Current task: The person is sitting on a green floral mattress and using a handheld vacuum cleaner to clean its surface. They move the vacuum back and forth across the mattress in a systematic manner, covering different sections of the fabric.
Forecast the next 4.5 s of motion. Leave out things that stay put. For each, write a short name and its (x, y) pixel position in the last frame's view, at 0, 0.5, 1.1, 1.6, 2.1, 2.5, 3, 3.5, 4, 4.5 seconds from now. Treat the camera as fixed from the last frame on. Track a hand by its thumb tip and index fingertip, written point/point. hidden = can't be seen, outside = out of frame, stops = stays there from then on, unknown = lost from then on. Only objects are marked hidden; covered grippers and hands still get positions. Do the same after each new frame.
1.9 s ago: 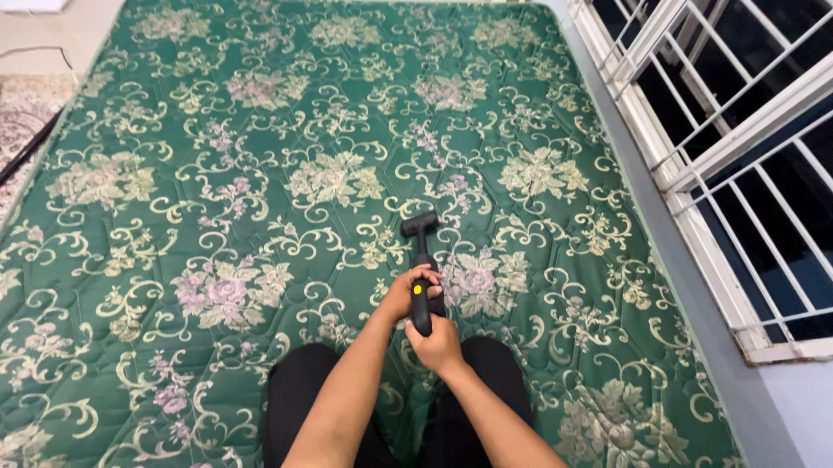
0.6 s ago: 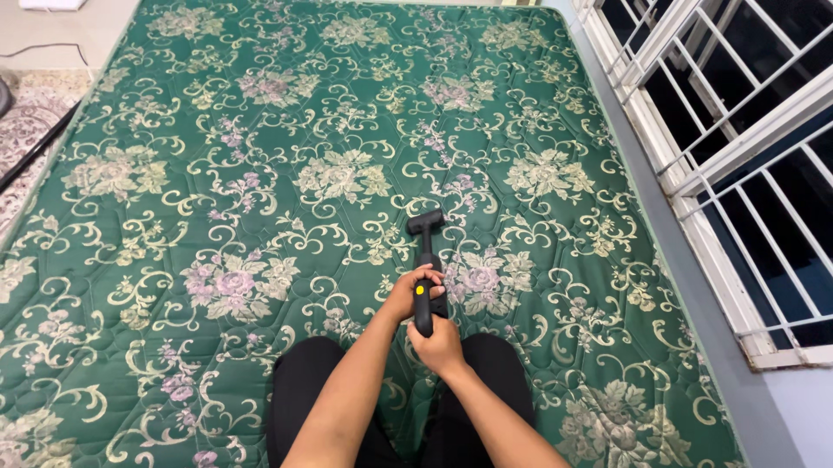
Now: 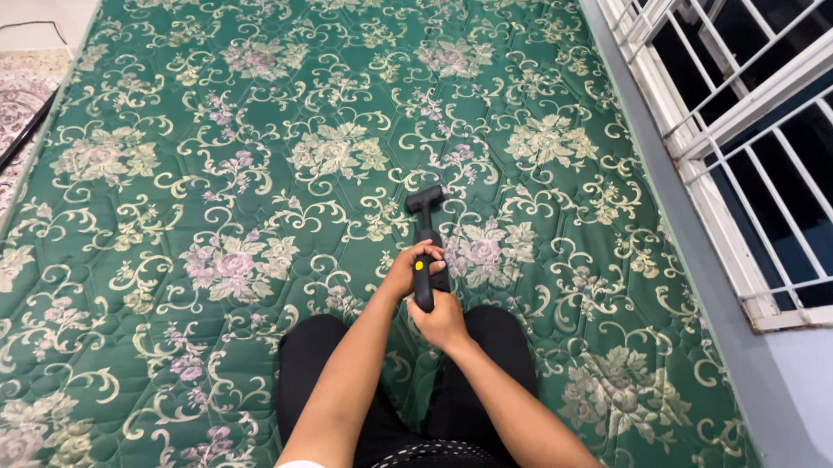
black handheld vacuum cleaner: (426, 247) (424, 252) (429, 236) (436, 230) (432, 248) (421, 253) (421, 252) (422, 254) (421, 257) (417, 264)
left hand: (443, 267)/(438, 262) (439, 272)/(436, 266) (447, 256)/(442, 252) (454, 252)/(450, 246) (450, 268)/(445, 263) (438, 271)/(434, 266) (438, 271)/(435, 265) (438, 275)/(433, 268) (437, 277)/(432, 271) (435, 284)/(430, 278)
right hand: (410, 300)/(420, 309) (405, 307)/(415, 317) (418, 287)/(425, 297) (430, 282)/(441, 293) (421, 303)/(432, 313) (402, 308)/(413, 315) (402, 308)/(413, 315) (403, 312)/(413, 318) (400, 316)/(409, 321) (397, 325)/(408, 329)

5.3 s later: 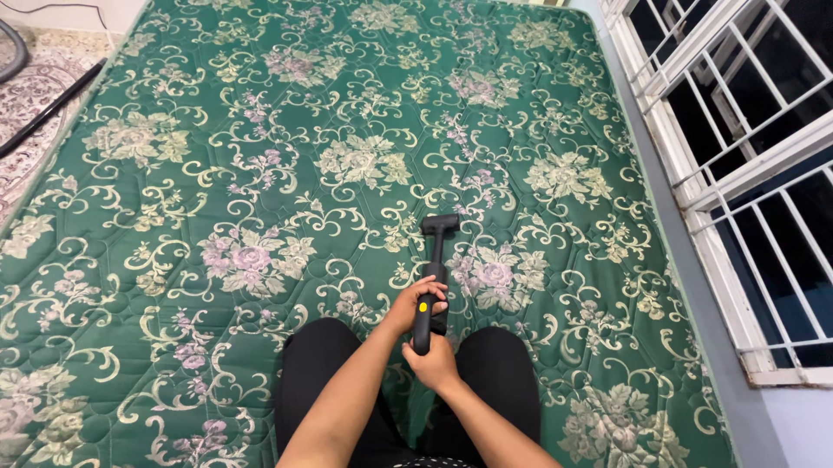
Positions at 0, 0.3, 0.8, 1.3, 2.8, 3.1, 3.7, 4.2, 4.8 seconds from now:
black handheld vacuum cleaner: (432, 285) (432, 284) (432, 285) (431, 286) (438, 280) (447, 298) (434, 259) (428, 213) (409, 276)
left hand: (446, 307)/(442, 300) (446, 309)/(442, 301) (444, 311)/(441, 303) (444, 313)/(441, 305) (451, 300)/(448, 293) (462, 314)/(456, 308) (447, 267)/(443, 259) (443, 220)/(440, 216) (424, 274)/(426, 269)
right hand: (405, 345)/(415, 351) (405, 346)/(416, 352) (405, 350)/(415, 355) (405, 351)/(416, 357) (413, 342)/(423, 352) (431, 367)/(441, 371) (416, 303)/(422, 303) (413, 253)/(420, 260) (403, 308)/(407, 318)

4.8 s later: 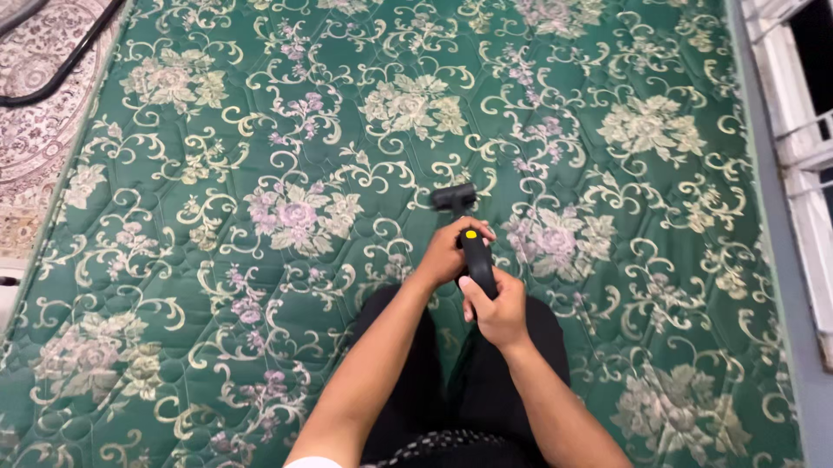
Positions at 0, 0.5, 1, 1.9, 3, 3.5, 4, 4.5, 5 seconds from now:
black handheld vacuum cleaner: (470, 243) (464, 234) (453, 166) (459, 256) (435, 149) (428, 136) (435, 208) (444, 250) (435, 209)
left hand: (485, 241)/(488, 235) (476, 235)/(480, 226) (466, 175)/(472, 168) (471, 256)/(475, 252) (447, 158)/(448, 150) (440, 148)/(442, 140) (447, 214)/(451, 209) (457, 255)/(462, 248) (447, 217)/(452, 210)
right hand: (464, 279)/(468, 289) (465, 264)/(469, 278) (457, 205)/(460, 214) (463, 288)/(471, 306) (440, 183)/(442, 191) (428, 166)/(433, 182) (434, 241)/(439, 256) (448, 287)/(456, 303) (441, 240)/(448, 260)

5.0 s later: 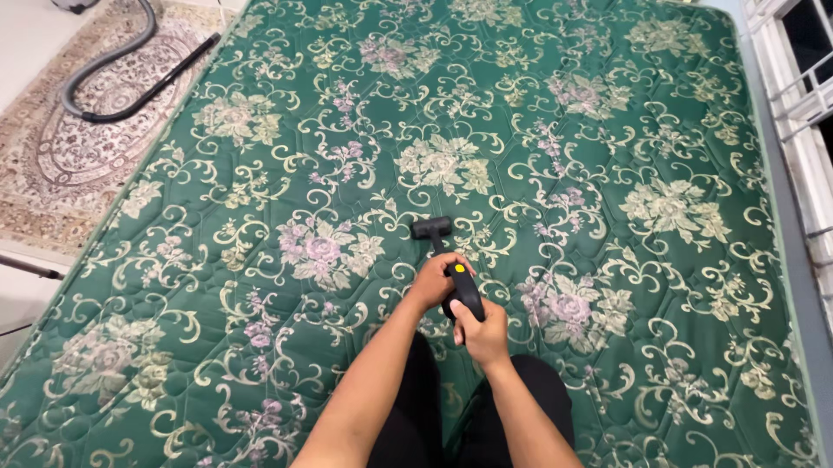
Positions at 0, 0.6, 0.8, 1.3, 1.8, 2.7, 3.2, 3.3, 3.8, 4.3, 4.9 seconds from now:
black handheld vacuum cleaner: (453, 269) (444, 219) (441, 229) (445, 299) (442, 296) (429, 219) (428, 263) (429, 277) (433, 310) (424, 277) (410, 208)
left hand: (464, 278)/(470, 272) (452, 228)/(458, 222) (451, 238)/(456, 231) (457, 304)/(463, 298) (456, 302)/(460, 298) (439, 228)/(445, 223) (441, 267)/(445, 264) (443, 281)/(447, 278) (446, 311)/(451, 306) (437, 283)/(439, 278) (421, 218)/(425, 212)
right hand: (455, 302)/(460, 322) (444, 241)/(447, 258) (440, 256)/(443, 272) (446, 336)/(453, 357) (443, 330)/(450, 351) (427, 243)/(430, 258) (426, 294)/(431, 313) (430, 310)/(435, 331) (438, 345)/(445, 364) (425, 311)/(433, 332) (411, 234)/(414, 248)

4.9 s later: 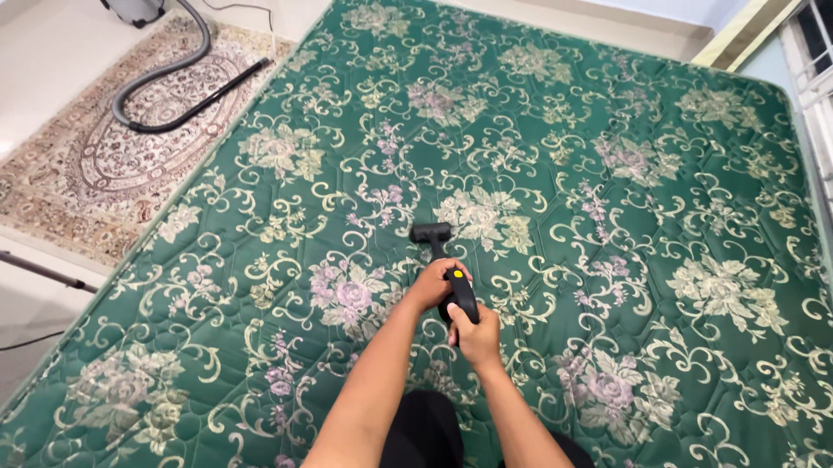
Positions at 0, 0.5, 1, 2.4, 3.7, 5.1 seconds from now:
black handheld vacuum cleaner: (452, 276) (451, 311) (481, 389) (479, 321) (495, 343) (514, 407)
left hand: (460, 285)/(466, 279) (464, 316)/(467, 312) (491, 392)/(497, 387) (486, 328)/(493, 321) (508, 352)/(508, 345) (525, 412)/(530, 407)
right hand: (452, 306)/(454, 321) (451, 348)/(454, 367) (484, 436)/(487, 456) (481, 357)/(482, 372) (489, 378)/(489, 394) (513, 455)/outside

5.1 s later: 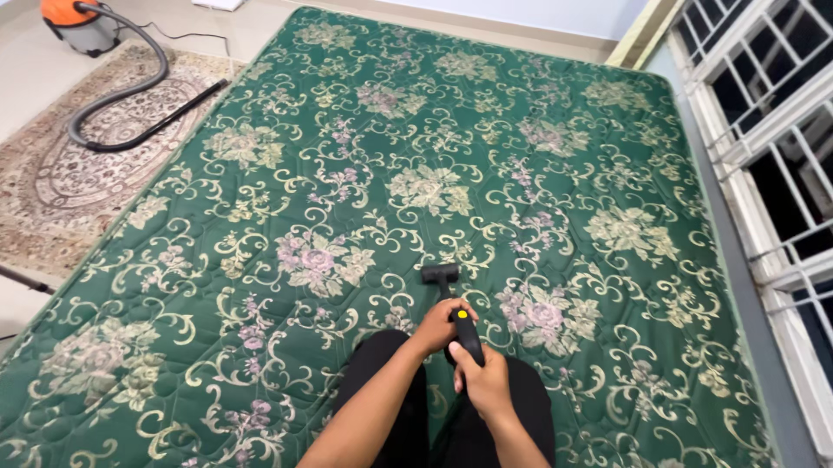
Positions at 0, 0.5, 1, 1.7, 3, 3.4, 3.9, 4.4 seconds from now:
black handheld vacuum cleaner: (456, 316) (454, 296) (457, 240) (469, 250) (475, 291) (489, 259) (505, 305) (510, 333)
left hand: (468, 324)/(471, 320) (462, 305)/(467, 299) (466, 252)/(470, 248) (476, 259)/(482, 257) (482, 306)/(486, 300) (489, 272)/(499, 268) (507, 316)/(516, 313) (516, 343)/(520, 337)
right hand: (455, 346)/(459, 363) (450, 322)/(452, 339) (453, 262)/(454, 278) (466, 270)/(467, 287) (470, 316)/(470, 336) (486, 276)/(483, 295) (505, 329)/(503, 350) (501, 373)/(500, 372)

